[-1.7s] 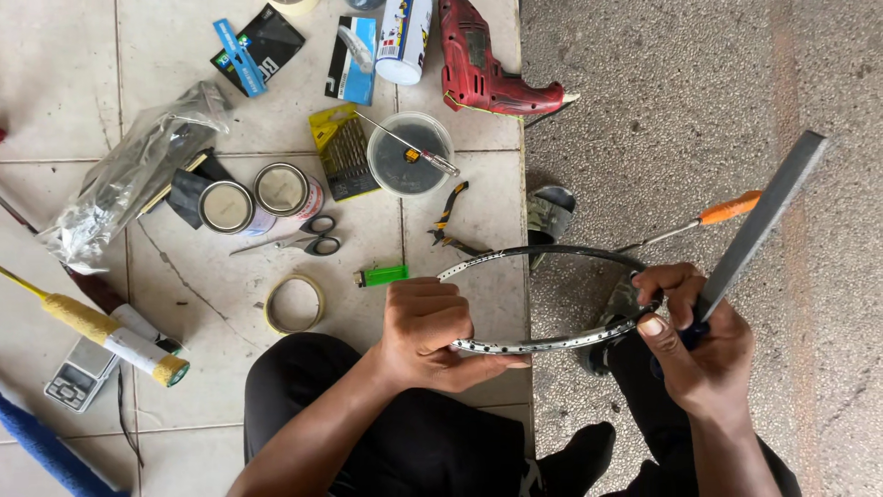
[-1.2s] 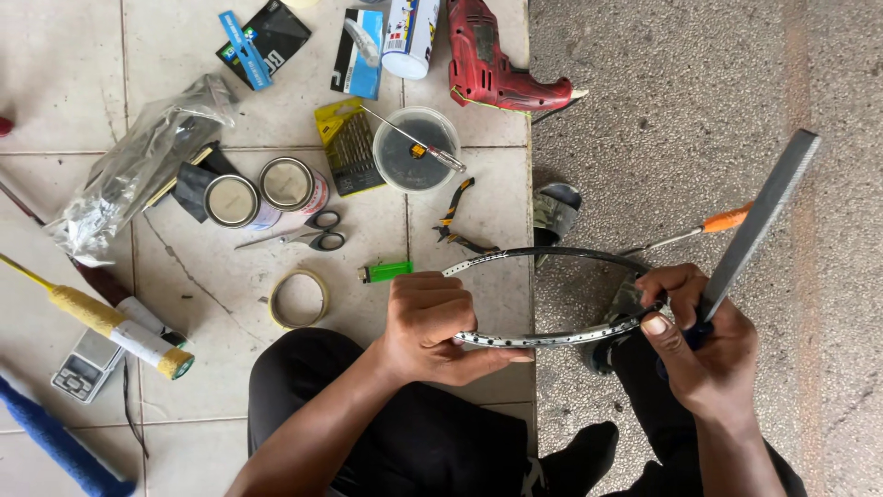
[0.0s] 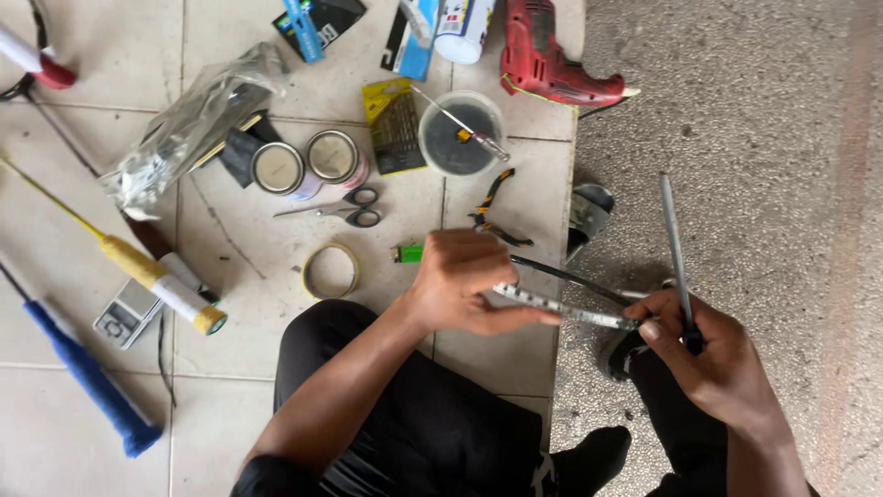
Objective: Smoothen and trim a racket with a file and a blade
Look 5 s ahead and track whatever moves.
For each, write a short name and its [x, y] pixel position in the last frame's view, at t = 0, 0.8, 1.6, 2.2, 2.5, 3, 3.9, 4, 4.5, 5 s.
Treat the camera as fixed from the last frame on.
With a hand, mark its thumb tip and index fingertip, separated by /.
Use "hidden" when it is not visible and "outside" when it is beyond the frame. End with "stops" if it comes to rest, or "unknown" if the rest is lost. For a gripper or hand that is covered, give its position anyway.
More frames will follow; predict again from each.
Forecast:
badminton racket with orange grip: [579, 315] [511, 332] [364, 389] [263, 386] [254, 383] [264, 382] [278, 376] [277, 378] [268, 378] [266, 378]
flat metal file with blue handle: [679, 265] [566, 280] [411, 270] [288, 271] stops
small grey blade piece: [294, 269] [294, 269] [294, 269] [294, 269] [296, 272] [313, 268] [304, 266] [305, 268] [295, 250] [303, 250]
left hand: [557, 322]/[499, 297] [485, 332]/[444, 312] [347, 393]/[295, 368] [236, 399]/[203, 403] [232, 393]/[201, 398] [242, 389]/[206, 394] [255, 381]/[219, 390] [254, 381]/[215, 390] [249, 384]/[216, 390] [246, 384]/[222, 388]
right hand: [647, 329]/[666, 345] [598, 303]/[578, 313] [473, 288]/[474, 255] [319, 266]/[320, 271] [299, 276]/[296, 268] [320, 271]/[318, 267] [305, 275]/[303, 269] [307, 275]/[304, 270] [302, 254]/[289, 249] [306, 253]/[297, 249]

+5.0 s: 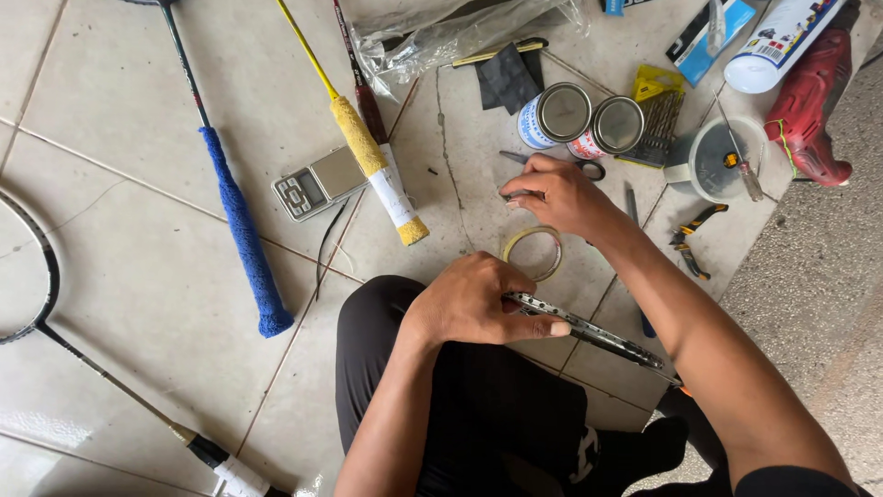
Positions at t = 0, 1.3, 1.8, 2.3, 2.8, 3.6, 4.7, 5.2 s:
badminton racket with orange grip: [590, 331] [586, 332] [583, 333] [623, 335] [790, 376] [785, 370] [768, 365] [776, 365]
left hand: [564, 330]/[499, 318] [563, 333]/[498, 319] [561, 334]/[498, 322] [595, 341]/[536, 316] [777, 379]/[695, 327] [778, 381]/[711, 331] [768, 375]/[704, 329] [769, 373]/[702, 327]
right hand: [511, 200]/[506, 192] [510, 191]/[516, 194] [513, 203]/[520, 205] [659, 237]/[654, 217] [824, 395]/[815, 387] [813, 383]/[801, 374] [789, 375]/[770, 368] [811, 378]/[796, 370]

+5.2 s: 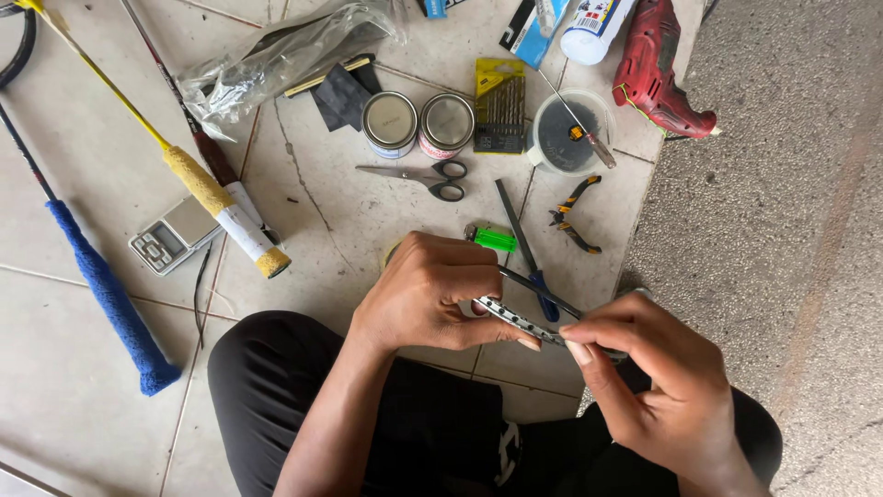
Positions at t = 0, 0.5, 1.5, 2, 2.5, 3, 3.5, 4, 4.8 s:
left hand: [536, 344]/[478, 309] [537, 343]/[484, 309] [537, 340]/[472, 306] [536, 342]/[489, 309] [537, 337]/[500, 311] [539, 341]/[475, 307] stops
right hand: [577, 341]/[565, 335] [574, 342]/[558, 331] [587, 325]/[579, 319] [573, 336]/[561, 327] [576, 338]/[559, 334] [582, 334]/[562, 323] [592, 338]/[582, 332] [587, 327]/[579, 323] [573, 328]/[571, 327]

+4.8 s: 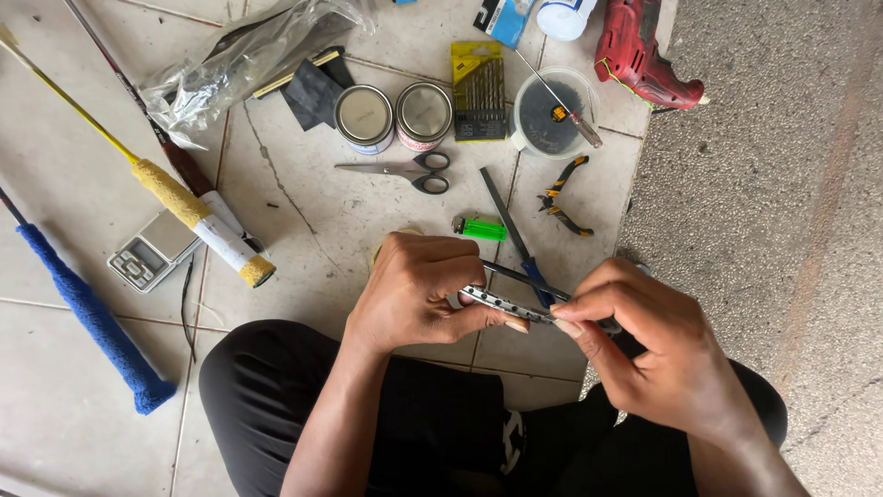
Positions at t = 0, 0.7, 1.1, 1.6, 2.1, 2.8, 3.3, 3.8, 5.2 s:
badminton racket with orange grip: [534, 316] [545, 318] [550, 312] [546, 309] [548, 305] [559, 314] [563, 310] [560, 308] [559, 316]
left hand: [525, 326]/[461, 300] [528, 327]/[465, 301] [529, 325]/[463, 295] [526, 322]/[457, 294] [529, 316]/[458, 294] [543, 319]/[472, 300] [548, 320]/[474, 303] stops
right hand: [562, 320]/[560, 320] [592, 322]/[568, 288] [598, 321]/[598, 317] [593, 316]/[583, 312] [592, 314]/[579, 309] [590, 316]/[579, 316] [603, 319]/[599, 315] [598, 314]/[591, 310] [598, 321]/[584, 316]

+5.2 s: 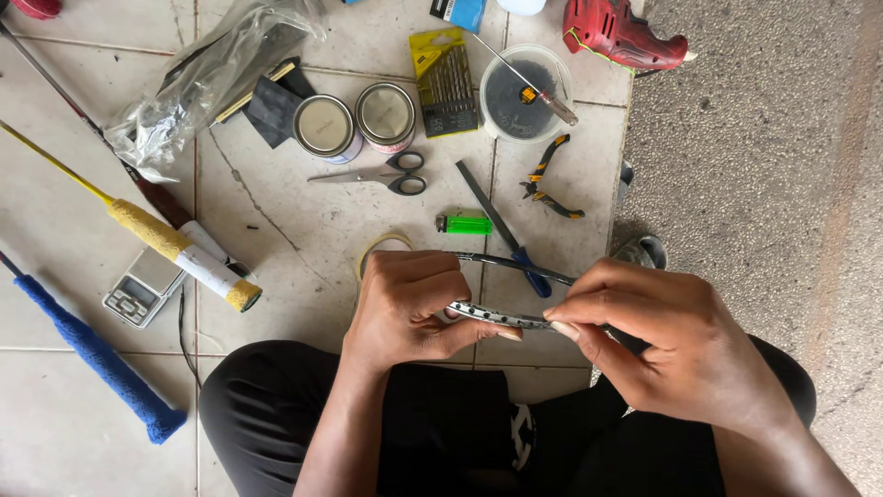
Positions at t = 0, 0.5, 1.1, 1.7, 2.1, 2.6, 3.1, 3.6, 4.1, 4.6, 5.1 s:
left hand: [515, 332]/[438, 314] [522, 339]/[453, 315] [522, 339]/[450, 316] [517, 336]/[445, 315] [517, 335]/[444, 313] [517, 336]/[474, 313] [517, 340]/[452, 315] [519, 340]/[455, 317] [527, 348]/[454, 320] [524, 347]/[461, 317] [523, 344]/[467, 317]

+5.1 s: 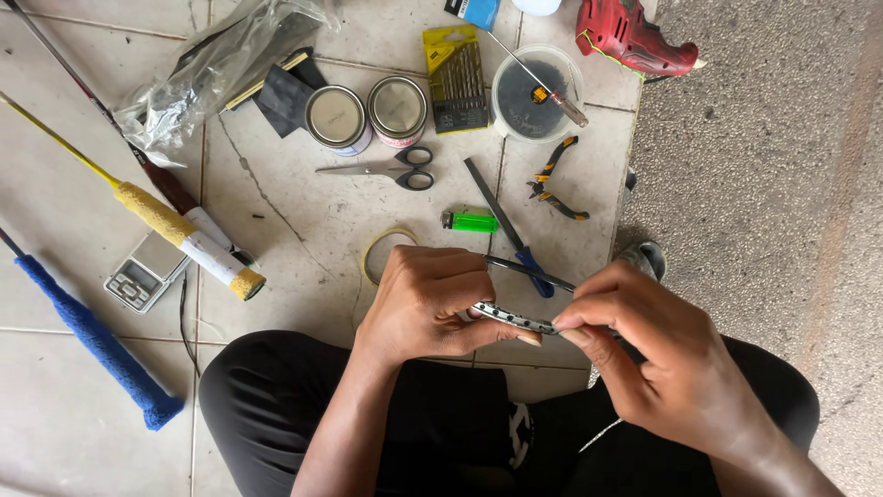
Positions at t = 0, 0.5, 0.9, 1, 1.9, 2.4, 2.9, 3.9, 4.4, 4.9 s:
badminton racket with orange grip: [538, 326] [534, 325] [534, 328] [534, 329] [545, 327] [543, 349] [535, 299] [620, 362] [680, 379] [669, 369]
left hand: [533, 340]/[477, 312] [533, 341]/[470, 311] [538, 342]/[472, 313] [538, 344]/[473, 316] [522, 336]/[443, 312] [512, 363]/[435, 326] [492, 303]/[432, 294] [583, 380]/[554, 334] [610, 393]/[657, 389] [589, 358]/[640, 385]
right hand: [570, 329]/[561, 324] [559, 328]/[550, 327] [559, 335]/[546, 328] [558, 338]/[547, 333] [600, 292]/[593, 292] [625, 305]/[628, 303] [585, 189]/[586, 181] [699, 374]/[672, 344] [737, 401]/[718, 358] [741, 396]/[719, 358]

